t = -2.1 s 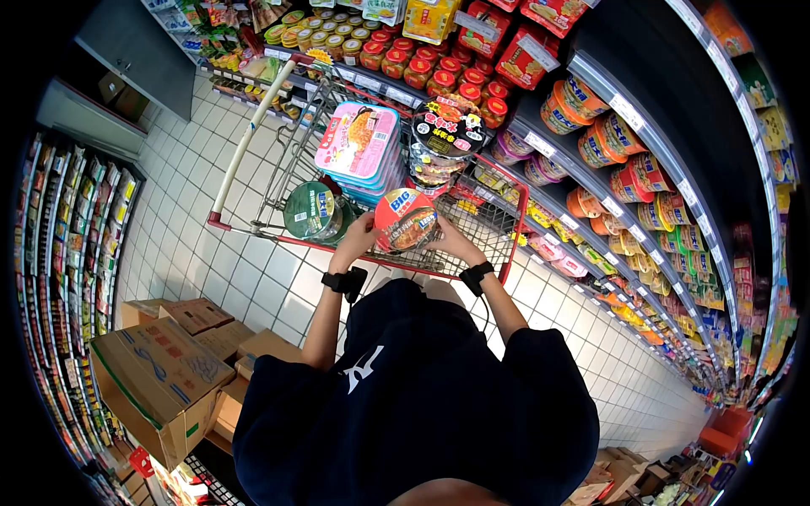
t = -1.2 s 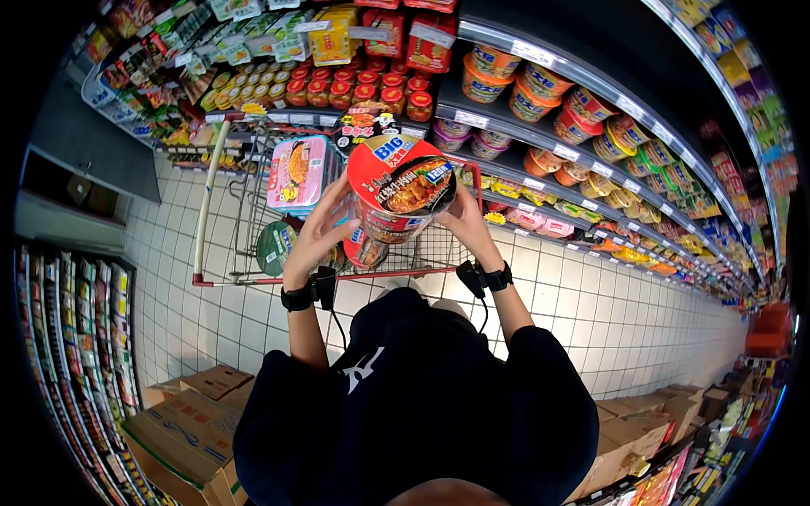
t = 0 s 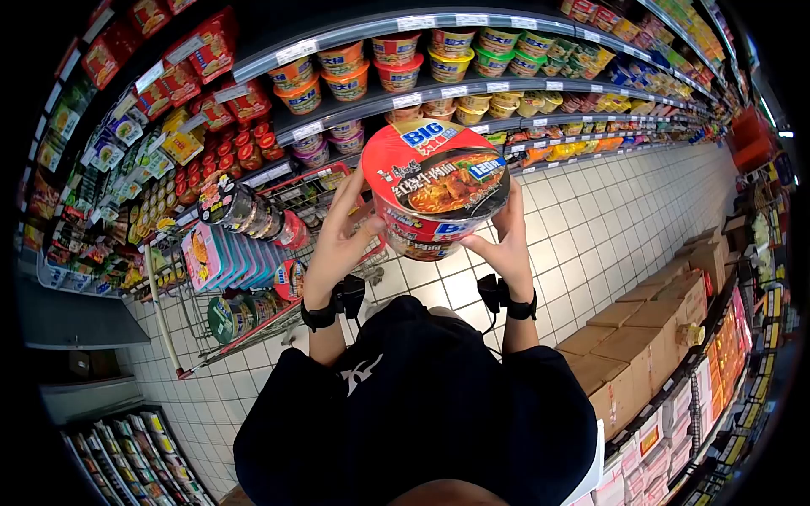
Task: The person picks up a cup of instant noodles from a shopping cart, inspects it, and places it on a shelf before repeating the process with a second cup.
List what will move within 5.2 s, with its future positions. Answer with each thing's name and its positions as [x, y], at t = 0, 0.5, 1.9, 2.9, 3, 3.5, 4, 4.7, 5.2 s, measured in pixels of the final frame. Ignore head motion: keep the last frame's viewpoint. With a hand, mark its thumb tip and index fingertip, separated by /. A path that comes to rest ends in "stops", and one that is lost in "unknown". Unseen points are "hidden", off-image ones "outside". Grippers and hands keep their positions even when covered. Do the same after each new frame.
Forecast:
red BIG instant noodle cup: [434, 185] [569, 234] [665, 190] [648, 133] [651, 130] [670, 117] [671, 112] [663, 85] [657, 40]
left hand: [384, 218]/[363, 161] [529, 233]/[514, 187] [647, 200]/[645, 154] [636, 143]/[626, 113] [640, 139]/[630, 109] [661, 128]/[653, 99] [667, 126]/[658, 96] [659, 97]/[649, 70] [652, 50]/[634, 28]
right hand: [455, 238]/[495, 163] [580, 258]/[595, 226] [653, 223]/[676, 205] [647, 160]/[658, 147] [651, 154]/[660, 142] [671, 140]/[675, 129] [673, 135]/[673, 120] [663, 109]/[666, 89] [657, 62]/[659, 40]

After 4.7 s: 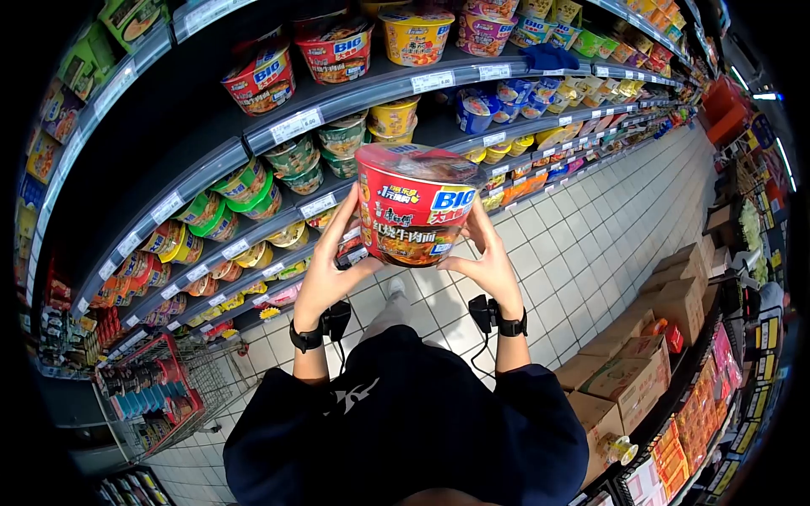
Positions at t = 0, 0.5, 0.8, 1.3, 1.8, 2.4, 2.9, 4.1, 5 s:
red BIG instant noodle cup: [415, 205] [376, 54] [354, 19] [331, 2] outside outside outside stops
left hand: [386, 261]/[354, 185] [342, 119]/[314, 72] [325, 79]/[301, 40] [309, 51]/[292, 15] [282, 30]/[286, 3] [279, 18]/[287, 7] [282, 14]/[289, 6] [309, 28]/[301, 30] [252, 62]/[239, 52]
right hand: [438, 263]/[472, 182] [413, 121]/[437, 38] [394, 77]/[410, 5] [375, 40]/outside [356, 9]/outside outside outside [343, 20]/[354, 15] [390, 23]/[386, 11]

